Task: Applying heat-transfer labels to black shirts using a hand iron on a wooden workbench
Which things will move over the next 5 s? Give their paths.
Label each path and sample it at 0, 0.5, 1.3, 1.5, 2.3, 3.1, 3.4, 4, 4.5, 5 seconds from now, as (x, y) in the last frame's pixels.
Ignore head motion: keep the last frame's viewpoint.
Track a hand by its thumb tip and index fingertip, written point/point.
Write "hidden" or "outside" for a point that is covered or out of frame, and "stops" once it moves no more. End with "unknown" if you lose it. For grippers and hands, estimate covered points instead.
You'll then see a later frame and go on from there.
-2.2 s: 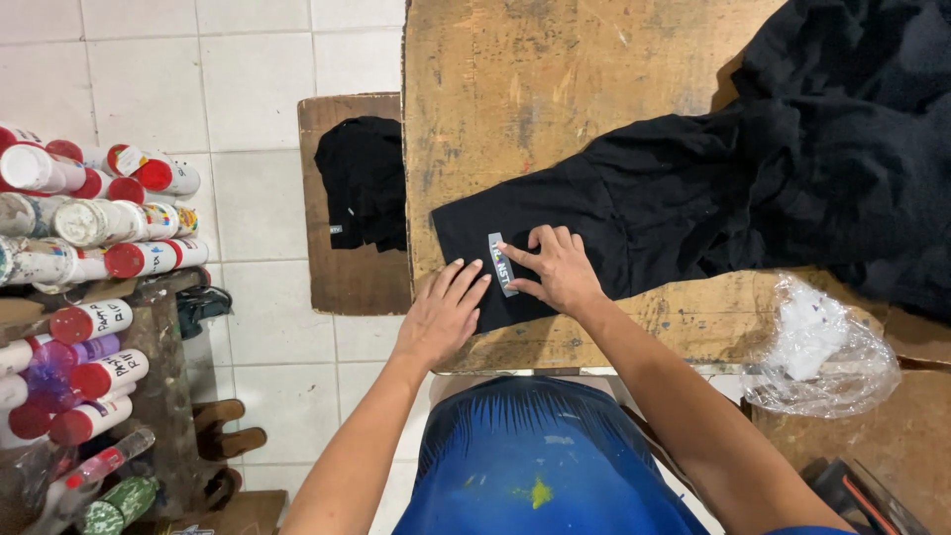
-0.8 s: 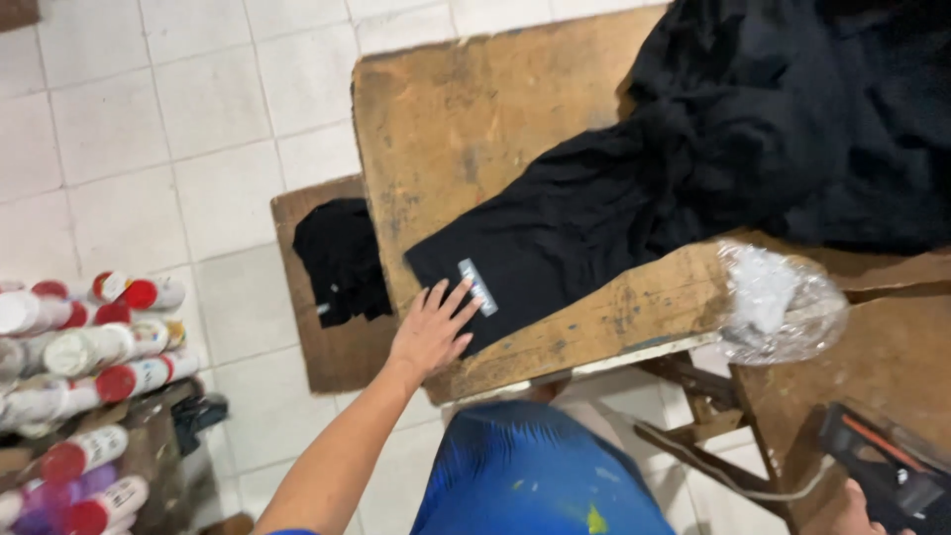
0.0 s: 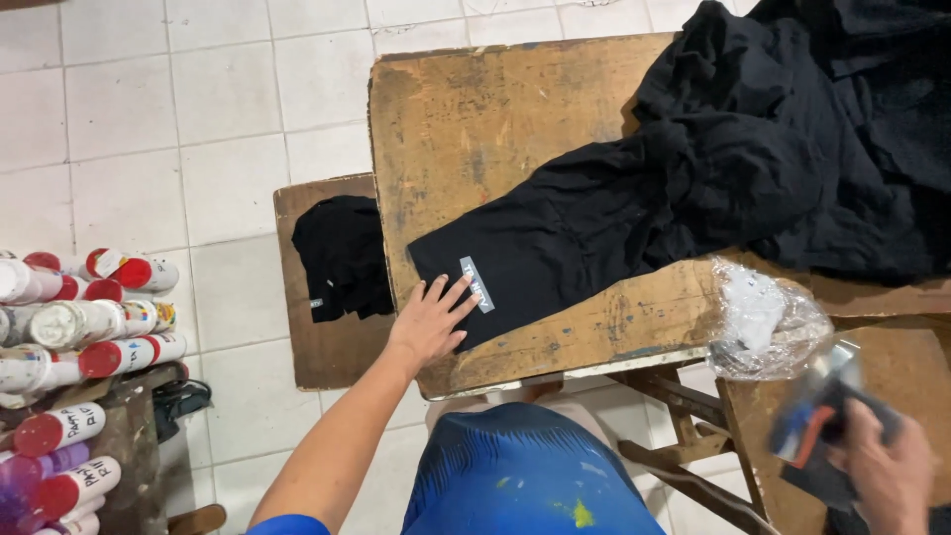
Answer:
clothes iron: (825, 413) (528, 334) (526, 308) (520, 304) (505, 295) (481, 272) (482, 269) (498, 289) (514, 307) (519, 333)
left hand: (465, 334)/(477, 295) (460, 331)/(471, 296) (454, 317)/(468, 276) (452, 318)/(465, 275) (456, 313)/(460, 271) (454, 314)/(439, 278) (457, 318)/(439, 279) (454, 340)/(431, 301) (451, 346)/(429, 309) (441, 369)/(418, 331)
right hand: (854, 404)/(832, 422) (530, 337)/(559, 335) (520, 330)/(545, 322) (517, 323)/(545, 319) (499, 312)/(528, 311) (486, 287)/(515, 288) (485, 288)/(514, 286) (500, 312)/(527, 311) (509, 331)/(538, 327) (512, 334)/(537, 330)

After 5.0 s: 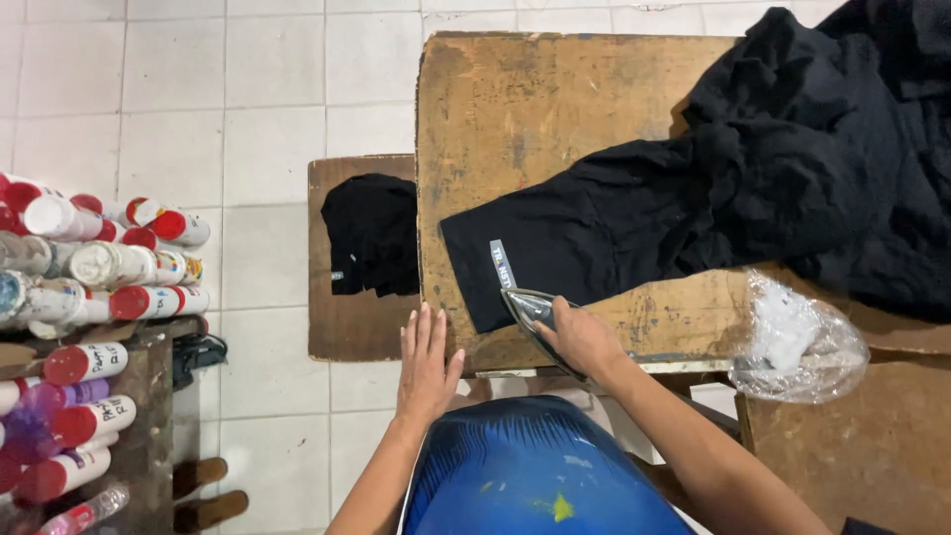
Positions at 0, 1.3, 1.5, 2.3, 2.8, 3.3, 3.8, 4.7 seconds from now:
clothes iron: (547, 322) outside outside (941, 509) hidden hidden hidden hidden
left hand: (461, 351)/(442, 311) (490, 393)/(462, 369) (500, 356)/(477, 325) (543, 268)/(536, 237) (725, 181)/(723, 153) (727, 147)/(723, 146) (653, 176)/(650, 163) (474, 273)/(463, 266)
right hand: (536, 326)/(562, 326) outside outside (808, 444)/(804, 449) (753, 143)/(746, 121) (791, 133)/(781, 129) (759, 177)/(763, 168) (706, 196)/(706, 186)

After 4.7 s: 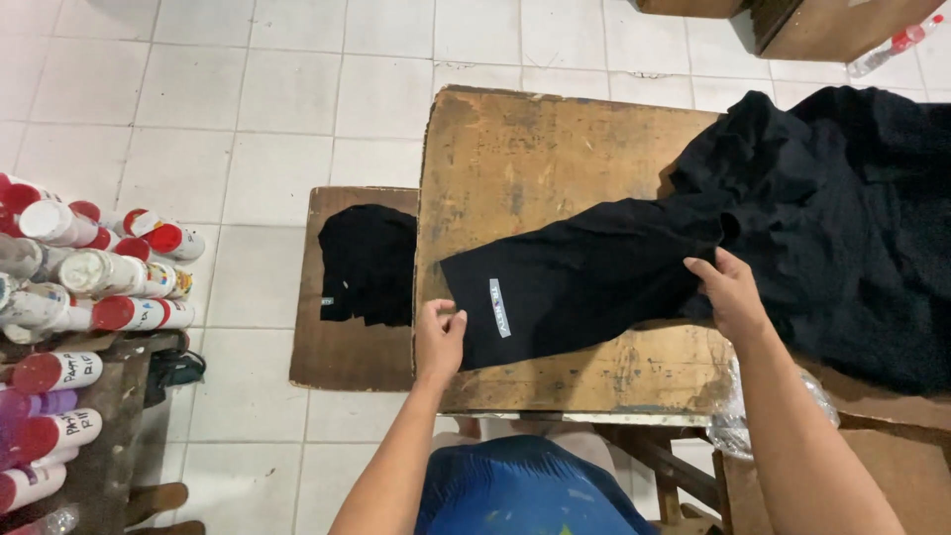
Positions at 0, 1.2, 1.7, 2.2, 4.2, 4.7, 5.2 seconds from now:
black shirt with sleeve label: (698, 253) (787, 194) (148, 235) (262, 239) (379, 253) stops
heat-transfer label: (499, 308) (313, 343) outside (83, 440) hidden hidden hidden
left hand: (462, 315)/(452, 307) (222, 483)/(200, 468) outside (30, 508)/(49, 490) unknown

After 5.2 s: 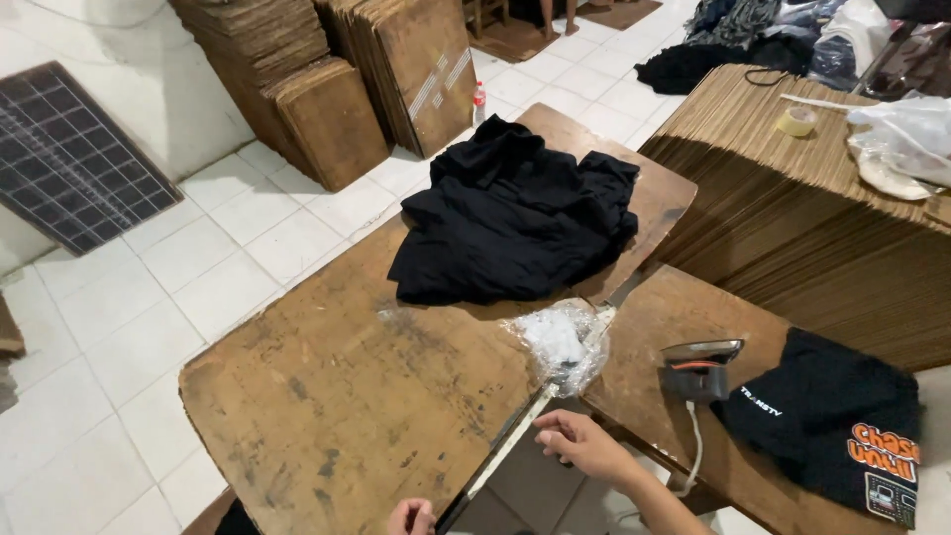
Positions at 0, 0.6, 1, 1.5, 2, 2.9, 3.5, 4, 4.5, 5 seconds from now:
plain black shirt: (508, 230) (508, 230) (508, 230) (503, 228) (509, 237) (499, 218) (413, 129) (315, 190) (336, 211) (374, 341)
left hand: (426, 503)/(431, 511) (406, 493)/(411, 495) (430, 340)/(436, 346) (538, 240)/(540, 232) (538, 241)/(545, 240) (448, 277)/(427, 245) (175, 142)/(178, 128) (12, 208)/(18, 212) (2, 416)/(26, 397) (345, 530)/(349, 527)
right hand: (542, 429)/(531, 428) (574, 269)/(577, 271) (564, 249)/(568, 252) (547, 227)/(552, 225) (553, 251)/(557, 269) (506, 193)/(513, 169) (473, 55)/(471, 44) (339, 70)/(346, 64) (444, 129)/(436, 130) (455, 350)/(462, 318)

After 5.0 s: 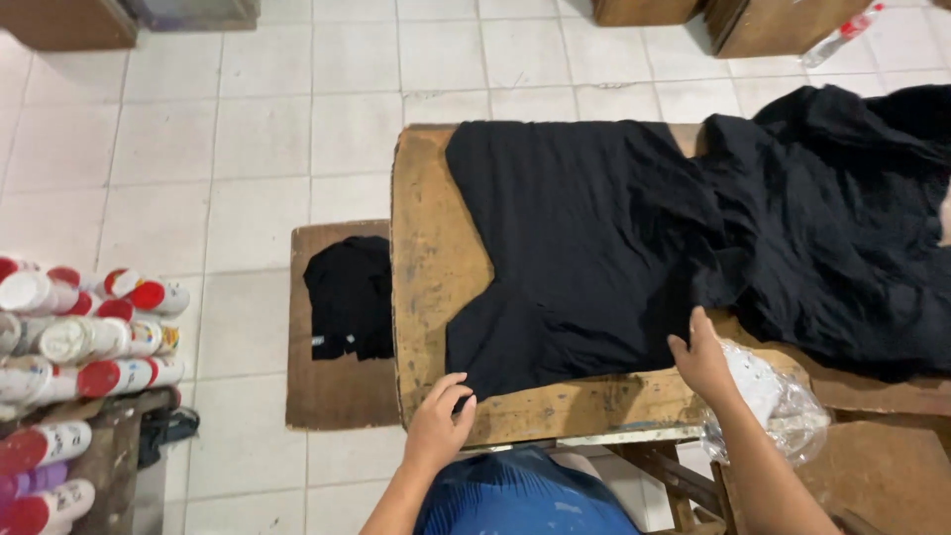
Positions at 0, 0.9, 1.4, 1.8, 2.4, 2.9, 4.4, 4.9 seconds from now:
plain black shirt: (594, 253) (597, 226) (594, 226) (591, 223) (584, 236) (584, 245) (586, 240) (575, 235)
left hand: (472, 401)/(472, 397) (467, 319)/(458, 312) (451, 283)/(437, 271) (480, 283)/(487, 259) (435, 347)/(423, 340) (446, 385)/(440, 386) (507, 321)/(472, 279) (535, 449)/(552, 402)
right hand: (672, 337)/(701, 310) (507, 273)/(500, 264) (501, 268)/(507, 262) (504, 272)/(501, 257) (655, 370)/(668, 370) (641, 360)/(655, 364) (638, 356)/(651, 365) outside

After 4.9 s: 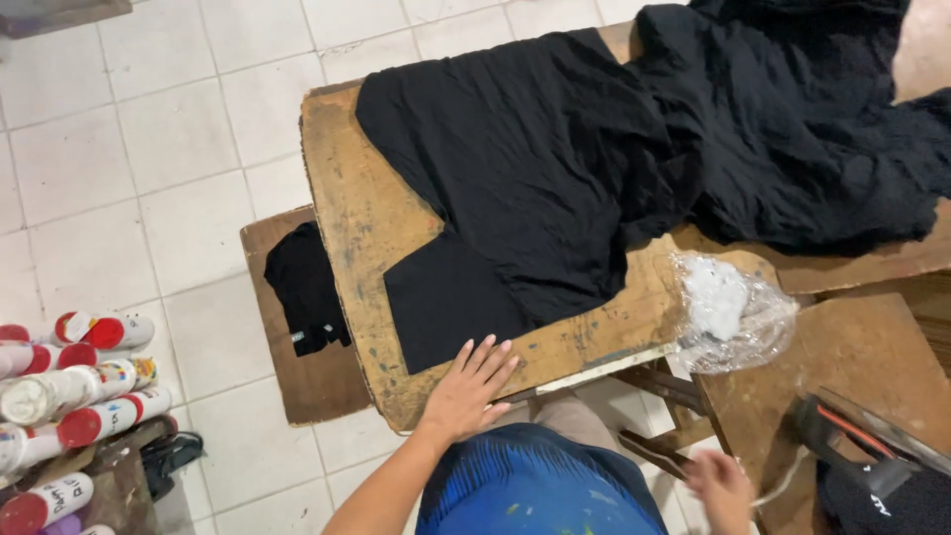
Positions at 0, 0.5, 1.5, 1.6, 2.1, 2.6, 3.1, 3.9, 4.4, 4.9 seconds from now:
clothes iron: (862, 438) (897, 472) (436, 349) (404, 337) (366, 290) (383, 300) (412, 303) (424, 339) (465, 408) outside
left hand: (511, 406)/(519, 357) (503, 430)/(502, 404) (405, 374)/(373, 339) (403, 370)/(377, 335) (404, 365)/(373, 328) (407, 367)/(380, 330) (405, 368)/(380, 332) (403, 364)/(380, 331) (405, 373)/(383, 336) (452, 486)/(439, 479)
right hand: (700, 453)/(698, 453) (854, 461)/(849, 485) (459, 328)/(484, 328) (433, 327)/(460, 331) (421, 331)/(447, 336) (427, 333)/(455, 339) (458, 338)/(487, 344) (456, 365)/(487, 365) (480, 395)/(501, 385) (860, 460)/(843, 505)

